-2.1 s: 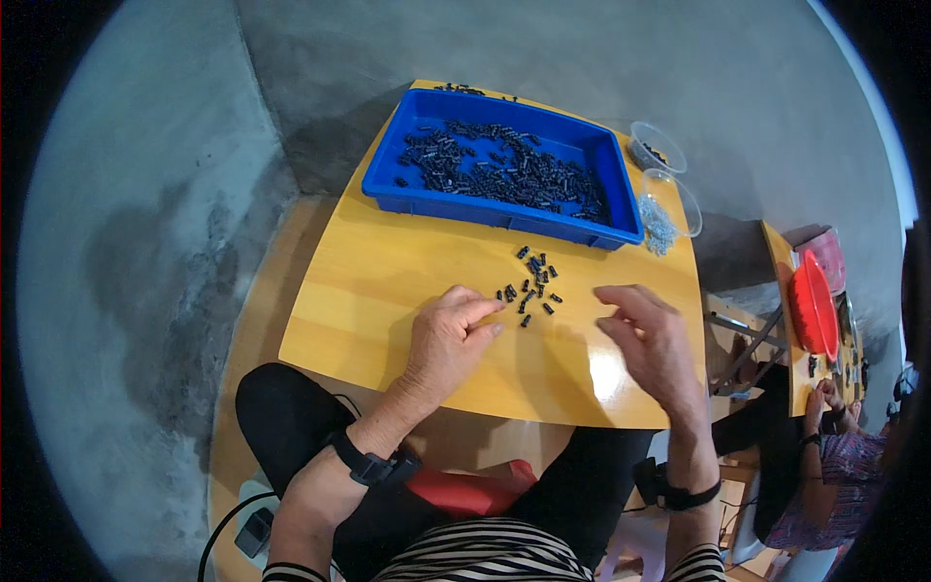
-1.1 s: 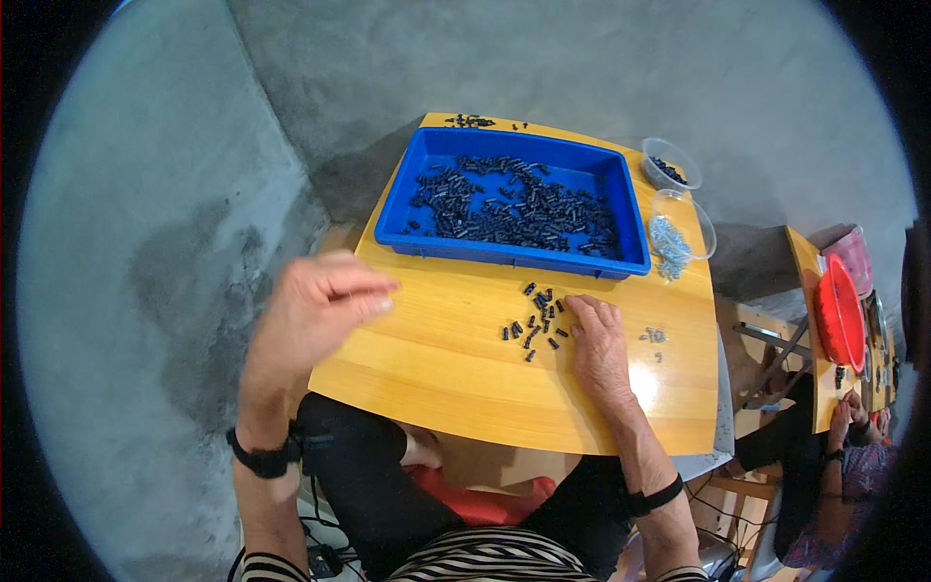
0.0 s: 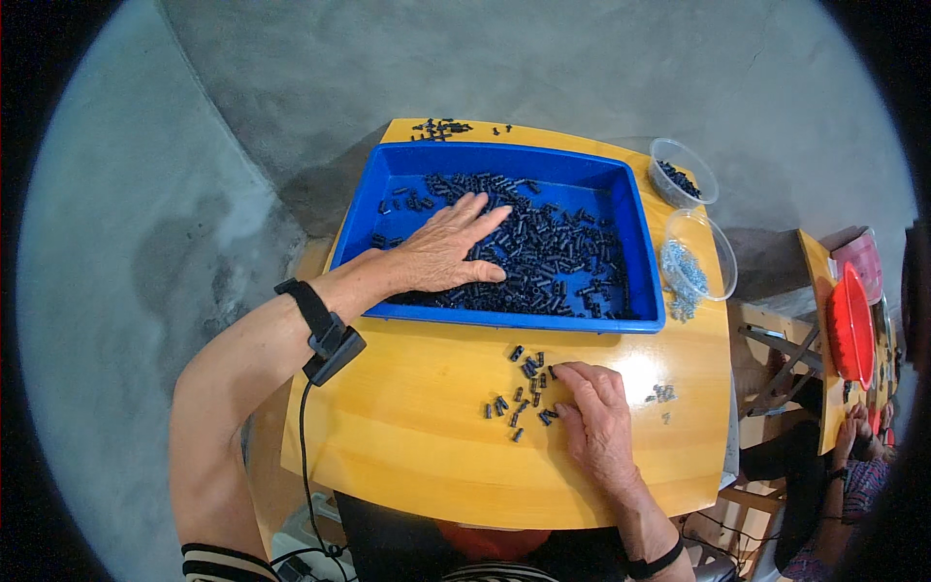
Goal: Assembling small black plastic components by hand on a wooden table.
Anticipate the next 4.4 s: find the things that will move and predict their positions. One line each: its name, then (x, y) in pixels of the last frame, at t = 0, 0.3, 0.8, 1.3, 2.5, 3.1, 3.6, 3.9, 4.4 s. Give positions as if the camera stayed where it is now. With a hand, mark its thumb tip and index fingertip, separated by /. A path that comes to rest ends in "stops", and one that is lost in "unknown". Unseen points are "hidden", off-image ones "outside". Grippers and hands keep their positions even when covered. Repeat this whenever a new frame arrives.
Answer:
handful of small black plastic parts: hidden hidden (555, 267) (546, 244) (535, 363) (522, 380) (518, 370) (517, 367) (521, 375)
left hand: (503, 281)/(503, 210) (542, 307)/(563, 231) (561, 303)/(584, 251) (559, 236)/(549, 229) (527, 347)/(517, 340) (499, 366)/(508, 345) (498, 403)/(510, 366) (505, 409)/(524, 372) (505, 410)/(521, 369)
right hand: (565, 410)/(563, 371) (565, 414)/(563, 371) (565, 415)/(561, 372) (565, 411)/(564, 372) (565, 397)/(562, 368) (568, 396)/(566, 370) stops

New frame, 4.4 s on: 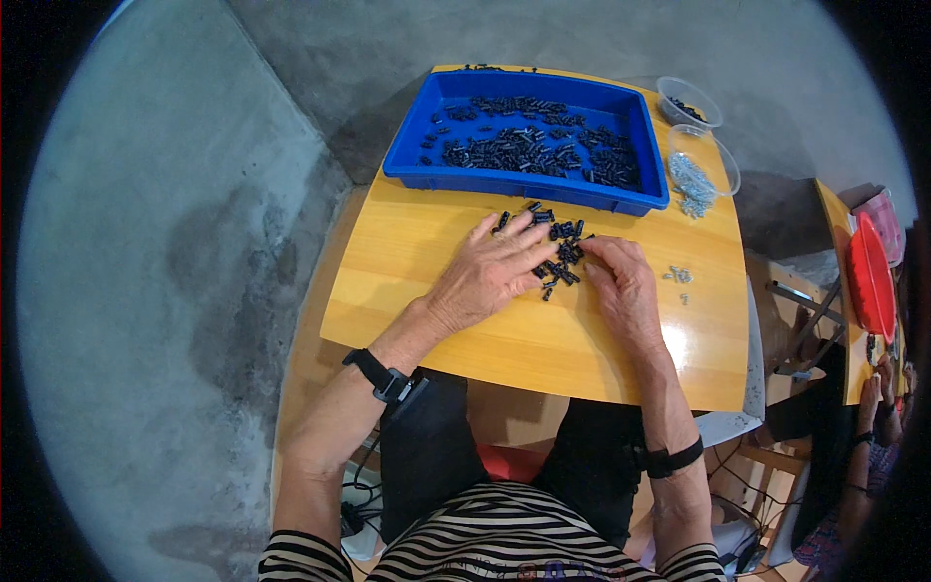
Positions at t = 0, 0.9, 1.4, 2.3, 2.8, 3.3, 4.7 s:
handful of small black plastic parts: (544, 227) (520, 235) stops
left hand: (533, 281)/(546, 241) (486, 333)/(487, 324) (488, 311)/(489, 305) (497, 289)/(499, 283) (504, 280)/(507, 268) (528, 272)/(530, 260) (514, 317)/(522, 307)
right hand: (593, 267)/(588, 248) (599, 260)/(595, 247) (605, 250)/(599, 240) (530, 261)/(532, 257) (576, 251)/(577, 248) (673, 327)/(673, 318) (559, 298)/(556, 291)

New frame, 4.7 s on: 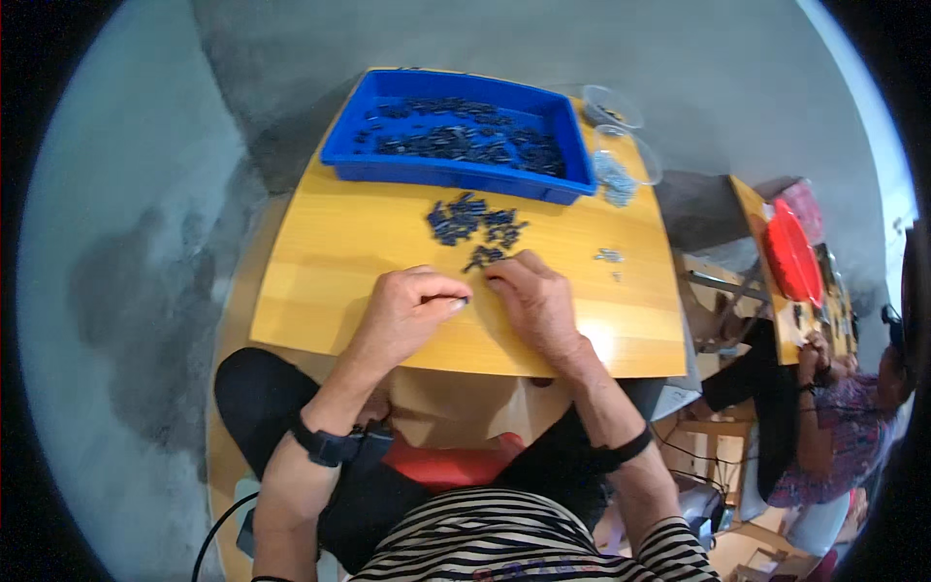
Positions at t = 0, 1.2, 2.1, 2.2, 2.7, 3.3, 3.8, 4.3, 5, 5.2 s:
small black plastic sleeve: (464, 300) (507, 324) (514, 329) (514, 329) (517, 330) (523, 327) (526, 332) (521, 340) stops
left hand: (458, 302)/(465, 291) (497, 330)/(506, 322) (505, 326)/(512, 318) (505, 324)/(511, 318) (504, 322)/(511, 315) (502, 323)/(511, 316) (509, 335)/(515, 323) (516, 347)/(519, 334) (517, 355)/(514, 347) (515, 355)/(512, 348)
right hand: (498, 283)/(495, 276) (631, 294)/(630, 291) (537, 331)/(526, 327) (536, 331)/(525, 326) (539, 334)/(528, 322) (538, 331)/(534, 323) (535, 330)/(536, 325) (526, 340)/(528, 336) stops

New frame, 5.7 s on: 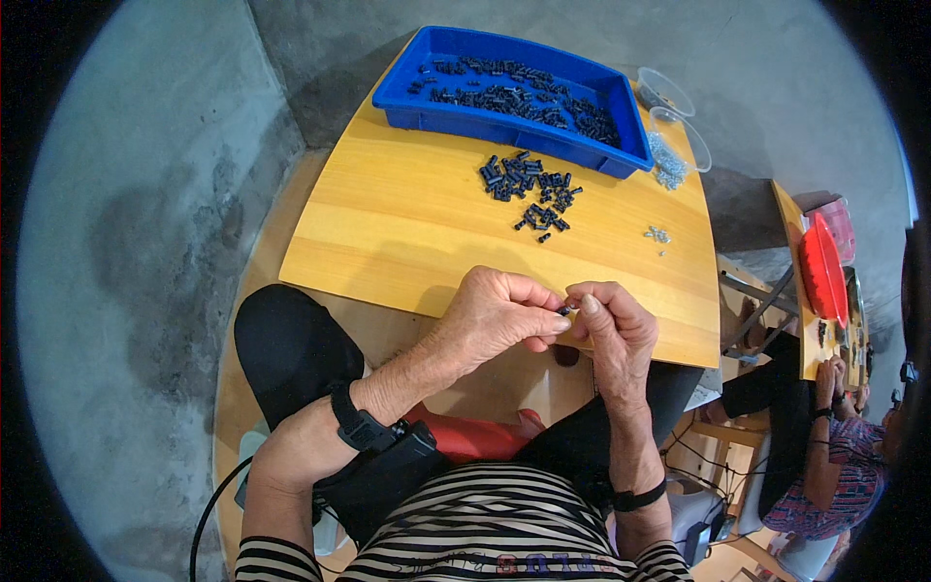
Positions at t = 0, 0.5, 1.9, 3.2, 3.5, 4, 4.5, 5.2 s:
small black plastic sleeve: (563, 310) (562, 310) (566, 319) (551, 299) (548, 297) stops
left hand: (563, 319)/(557, 312) (562, 321)/(558, 312) (562, 325)/(564, 314) (541, 306)/(544, 298) (538, 304)/(543, 296) (541, 298)/(546, 292) (542, 297)/(543, 291) (549, 300)/(553, 297)
right hand: (577, 302)/(574, 300) (570, 303)/(575, 303) (576, 311)/(568, 308) (558, 300)/(552, 289) (555, 298)/(548, 288) (553, 294)/(550, 286) (550, 303)/(552, 279) (554, 302)/(560, 278)

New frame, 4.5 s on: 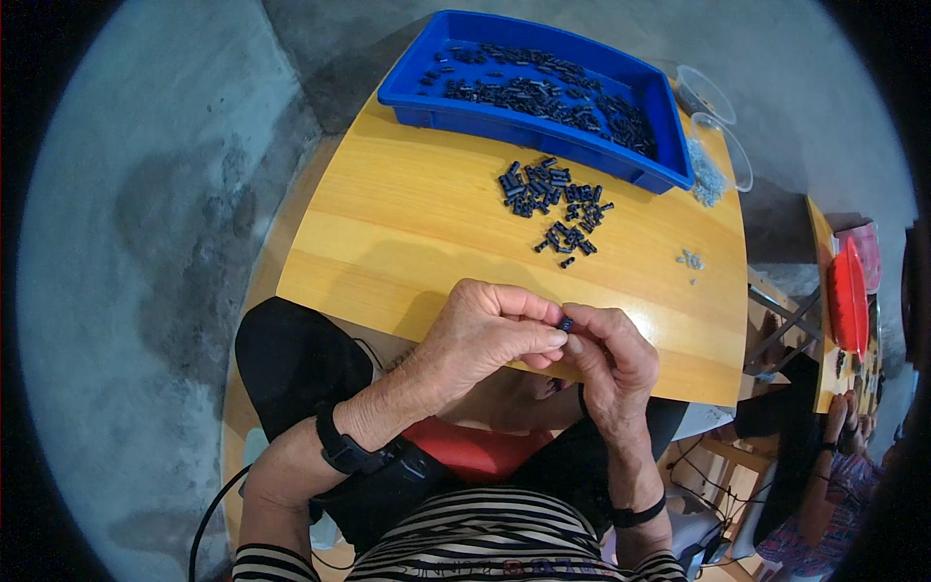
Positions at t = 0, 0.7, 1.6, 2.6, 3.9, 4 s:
small black plastic plunger: hidden (609, 205) (609, 207) (590, 294) (558, 318) (558, 319)
left hand: (558, 335)/(560, 324) (565, 339)/(570, 333) (562, 320)/(568, 315) (556, 319)/(564, 310) (558, 332)/(553, 343) (558, 331)/(554, 343)
right hand: (567, 336)/(571, 313) (571, 338)/(579, 316) (615, 208)/(613, 200) (595, 288)/(593, 287) (568, 322)/(570, 314) (567, 321)/(569, 315)

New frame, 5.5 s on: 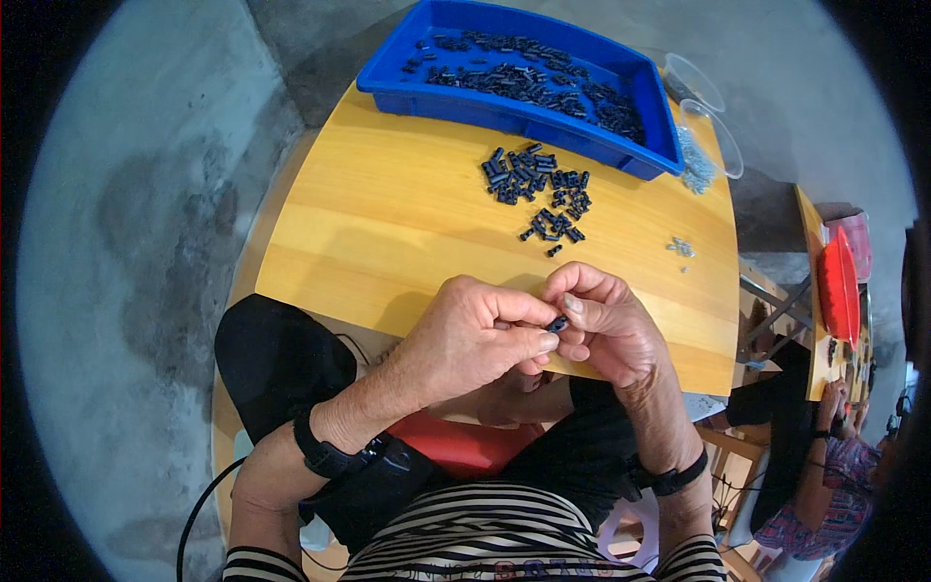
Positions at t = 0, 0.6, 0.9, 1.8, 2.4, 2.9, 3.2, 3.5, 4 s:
left hand: (551, 336)/(560, 325) (555, 332)/(558, 324) (550, 332)/(553, 328) (550, 323)/(548, 323) (554, 312)/(548, 302) (548, 312)/(535, 309) (550, 313)/(535, 308) (550, 319)/(543, 308) (549, 323)/(545, 313)
right hand: (567, 297)/(553, 293) (566, 295)/(549, 294) (561, 304)/(546, 294) (561, 298)/(545, 282) (551, 298)/(550, 273) (548, 300)/(547, 275) (554, 296)/(550, 274) (585, 254)/(566, 246) (553, 209)/(541, 196)

